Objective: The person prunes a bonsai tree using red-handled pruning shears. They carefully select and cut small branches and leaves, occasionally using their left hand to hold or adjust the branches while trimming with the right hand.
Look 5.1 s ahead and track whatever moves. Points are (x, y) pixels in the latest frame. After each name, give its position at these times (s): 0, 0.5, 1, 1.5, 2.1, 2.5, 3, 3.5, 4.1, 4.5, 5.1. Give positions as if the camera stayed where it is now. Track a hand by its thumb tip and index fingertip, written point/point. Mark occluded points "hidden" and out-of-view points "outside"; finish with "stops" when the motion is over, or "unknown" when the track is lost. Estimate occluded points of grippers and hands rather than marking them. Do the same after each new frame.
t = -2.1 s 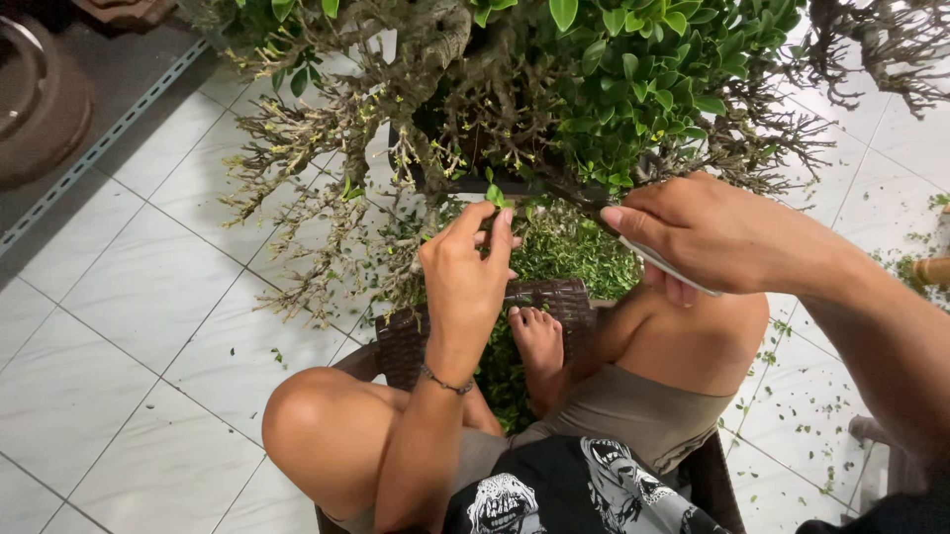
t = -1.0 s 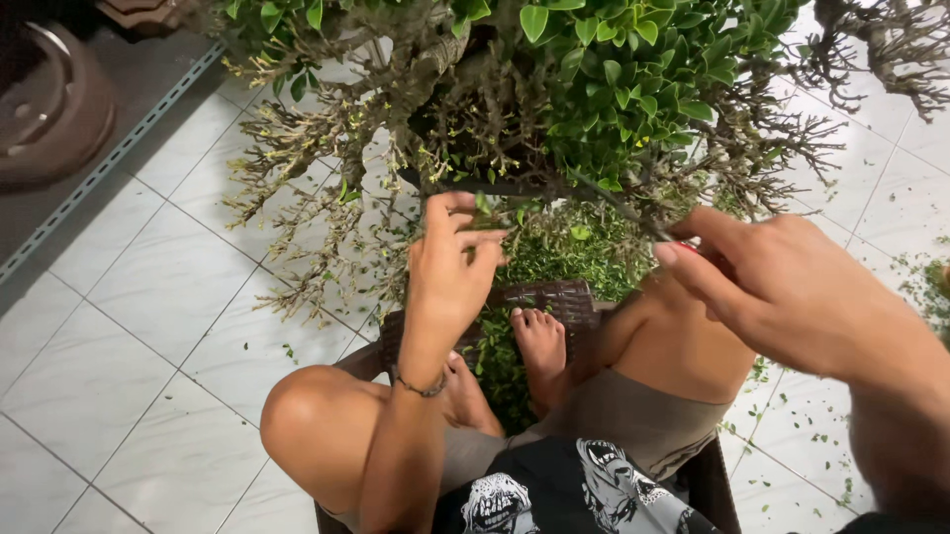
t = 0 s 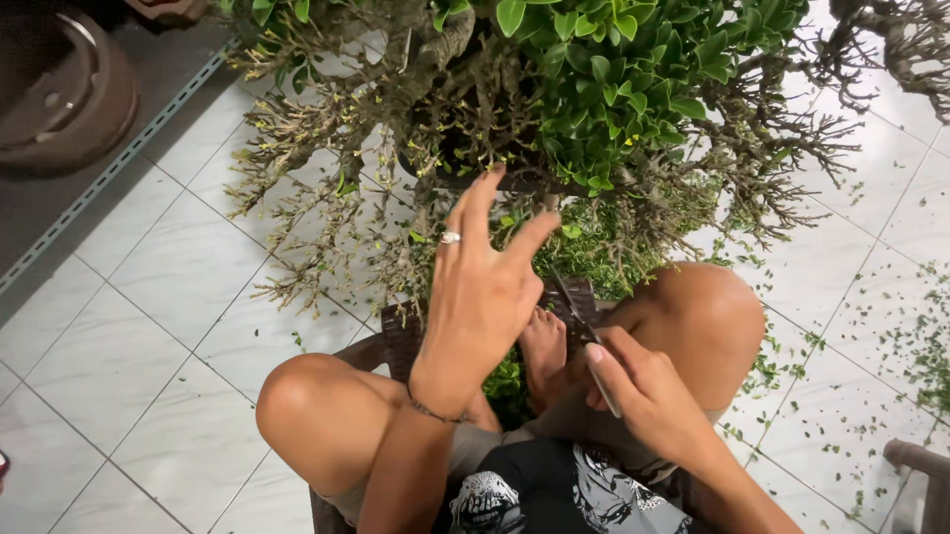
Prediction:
red-and-white-handled pruning shears: (591, 341) (584, 370) (775, 269) (705, 236) (702, 238) (698, 231) (710, 230) (698, 224) (699, 212) (713, 208) (715, 190)
left hand: (521, 266)/(550, 219) (553, 261)/(554, 272) (550, 291)/(571, 262) (613, 271)/(597, 292) (610, 266)/(596, 282) (602, 269)/(587, 291) (603, 269)/(588, 298) (595, 267)/(588, 288) (599, 269)/(589, 291) (609, 271)/(593, 295) (607, 274)/(601, 288)
right hand: (591, 353)/(593, 375) (591, 379)/(589, 413) (800, 291)/(811, 209) (734, 250)/(726, 195) (735, 241)/(714, 197) (758, 232)/(713, 176) (724, 234)/(737, 180) (726, 232)/(713, 189) (710, 248)/(720, 159) (747, 226)/(739, 153) (746, 220)/(729, 131)

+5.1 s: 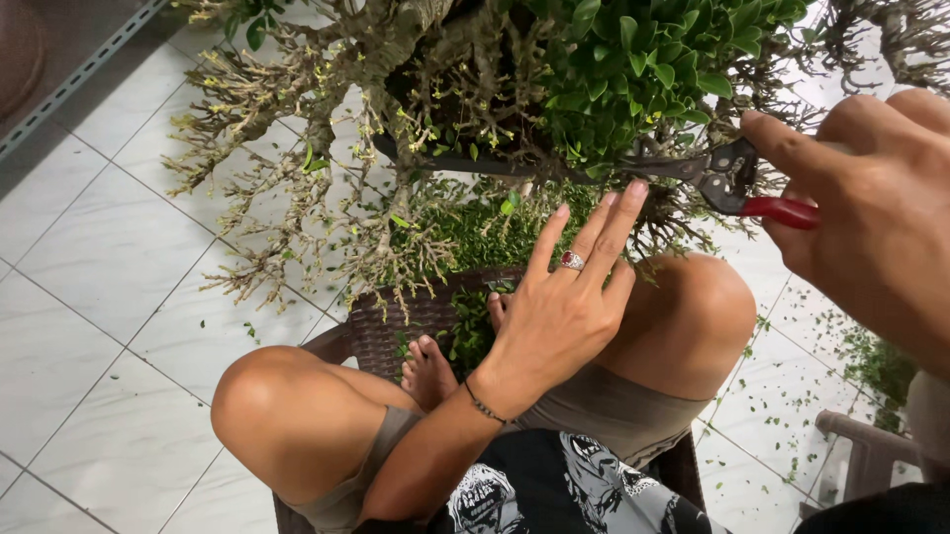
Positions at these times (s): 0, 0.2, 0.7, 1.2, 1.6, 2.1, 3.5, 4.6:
red-and-white-handled pruning shears: (729, 178) (723, 176) (713, 176) (698, 178) (780, 179) (810, 265) (729, 204) (714, 183)
left hand: (618, 267)/(608, 282) (618, 266)/(607, 283) (619, 264)/(607, 284) (631, 269)/(617, 275) (585, 245)/(607, 230) (603, 187)/(596, 147) (597, 171)/(589, 151) (577, 179)/(581, 164)
right hand: (759, 211)/(748, 114) (758, 200)/(738, 115) (743, 196)/(730, 118) (747, 198)/(724, 116) (815, 195)/(817, 113) (812, 297)/(825, 217) (736, 240)/(751, 156) (743, 209)/(739, 133)

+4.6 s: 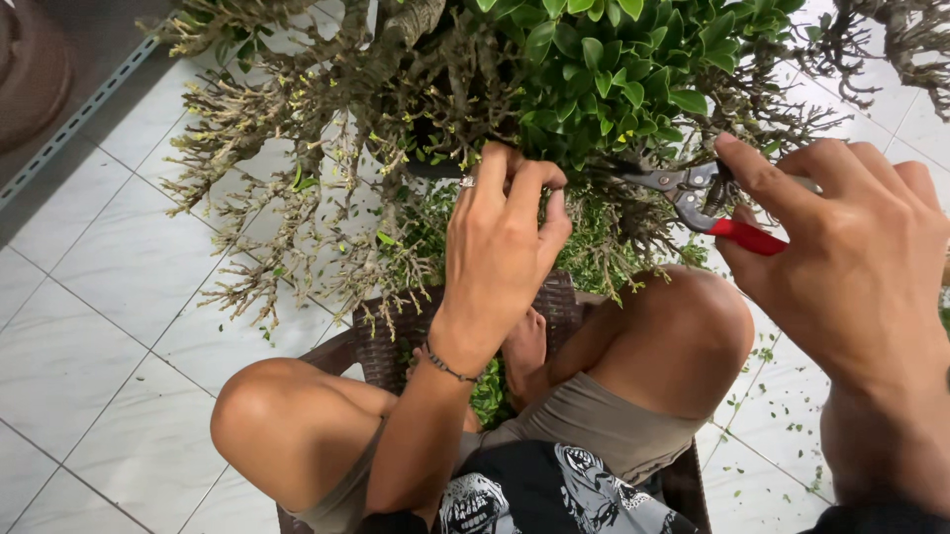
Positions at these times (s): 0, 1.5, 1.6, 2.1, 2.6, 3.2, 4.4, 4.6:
red-and-white-handled pruning shears: (698, 197) (686, 177) (681, 175) (704, 173) (812, 244) (791, 290) (759, 290) (763, 285)
left hand: (553, 198)/(554, 183) (559, 190)/(558, 184) (562, 190)/(559, 180) (559, 189)/(553, 185) (543, 199)/(573, 159) (568, 205)/(569, 173) (574, 316)/(559, 308) (561, 267)/(569, 254)
right hand: (729, 223)/(721, 147) (731, 204)/(709, 111) (730, 209)/(704, 114) (752, 183)/(726, 110) (824, 285)/(848, 184) (785, 309)/(816, 247) (733, 286)/(782, 246) (737, 283)/(787, 244)

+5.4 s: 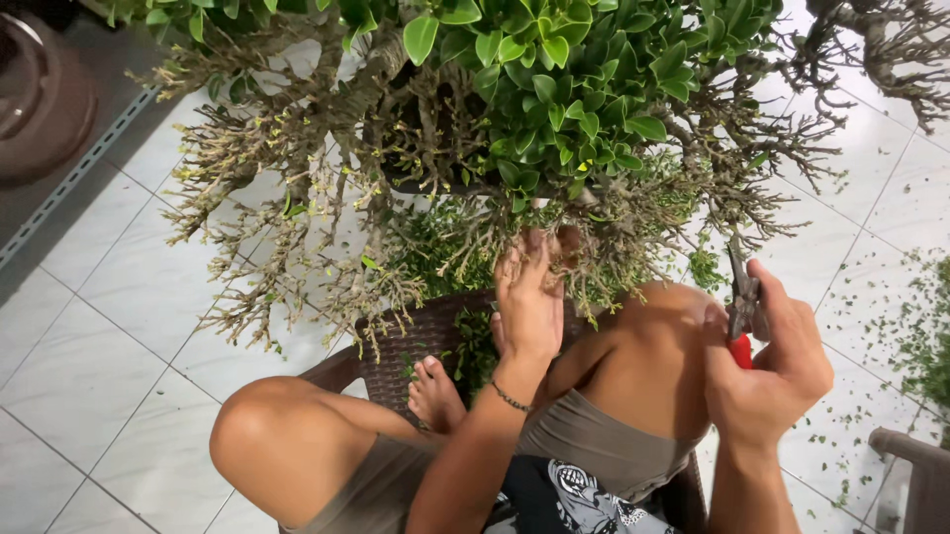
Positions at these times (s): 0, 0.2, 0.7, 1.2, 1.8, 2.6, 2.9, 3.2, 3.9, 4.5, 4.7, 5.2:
red-and-white-handled pruning shears: (742, 314) (776, 298) (747, 214) (732, 209) (718, 206) (826, 322) (548, 394) (551, 333) (527, 270) (528, 267) (527, 262) (530, 259)
left hand: (562, 288)/(556, 251) (571, 281)/(569, 262) (579, 331)/(558, 319) (561, 276)/(593, 241) (582, 236)/(595, 234) (419, 342)/(430, 338) (471, 306)/(475, 283) (529, 204)/(528, 182) (505, 201)/(504, 190) stops
right hand: (719, 307)/(758, 266) (757, 336)/(768, 248) (785, 252)/(784, 156) (777, 226)/(763, 141) (785, 196)/(715, 127) (791, 367)/(786, 253) (564, 403)/(510, 411) (572, 333)/(501, 347) (552, 265)/(494, 319) (553, 263)/(503, 301) (549, 254)/(503, 302) (554, 254)/(506, 299)

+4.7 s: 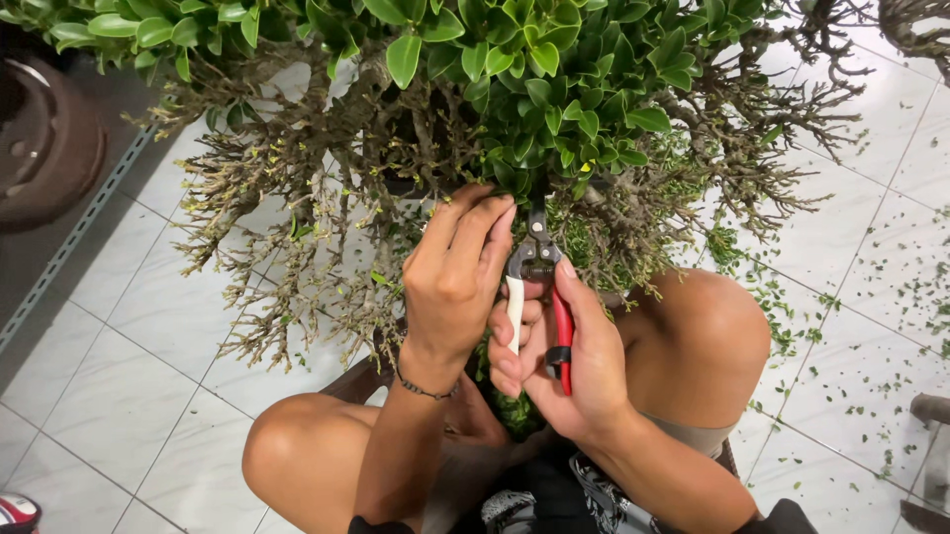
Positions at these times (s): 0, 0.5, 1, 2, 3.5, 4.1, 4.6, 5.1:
red-and-white-handled pruning shears: (536, 271) (539, 268) (538, 281) (540, 272) (538, 281) (655, 274) (625, 247) (615, 235)
left hand: (509, 211)/(504, 200) (509, 213)/(504, 200) (506, 211)/(502, 200) (507, 215)/(506, 201) (506, 210)/(504, 199) (501, 216)/(496, 205) (484, 204)/(478, 197) (482, 199)/(480, 195)
right hand: (558, 261)/(514, 316) (563, 260)/(517, 312) (561, 271)/(522, 316) (553, 264)/(529, 320) (551, 273)/(520, 352) (661, 298)/(688, 245) (633, 289)/(658, 217) (630, 263)/(646, 201)

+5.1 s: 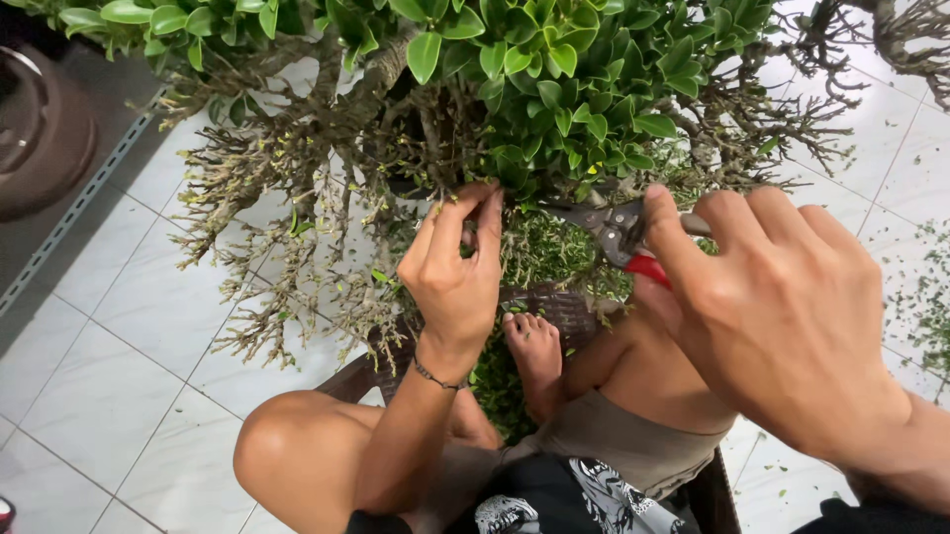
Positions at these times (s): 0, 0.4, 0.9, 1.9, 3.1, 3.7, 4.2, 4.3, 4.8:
red-and-white-handled pruning shears: (623, 234) (617, 229) (620, 227) (622, 229) (606, 214) (609, 217) (606, 213) (599, 212) (611, 216)
left hand: (493, 196)/(490, 192) (492, 197)/(492, 190) (490, 197)/(491, 192) (490, 202)/(486, 194) (479, 215)/(476, 205) (479, 215)/(476, 206) (481, 216)/(475, 207) (482, 215)/(476, 207) (491, 217)/(486, 209)
right hand: (637, 263)/(655, 202) (632, 265)/(650, 199) (635, 258)/(653, 189) (633, 255)/(657, 211) (622, 244)/(657, 205) (628, 236)/(646, 198) (629, 230)/(648, 191) (624, 238)/(640, 185) (616, 246)/(669, 220)

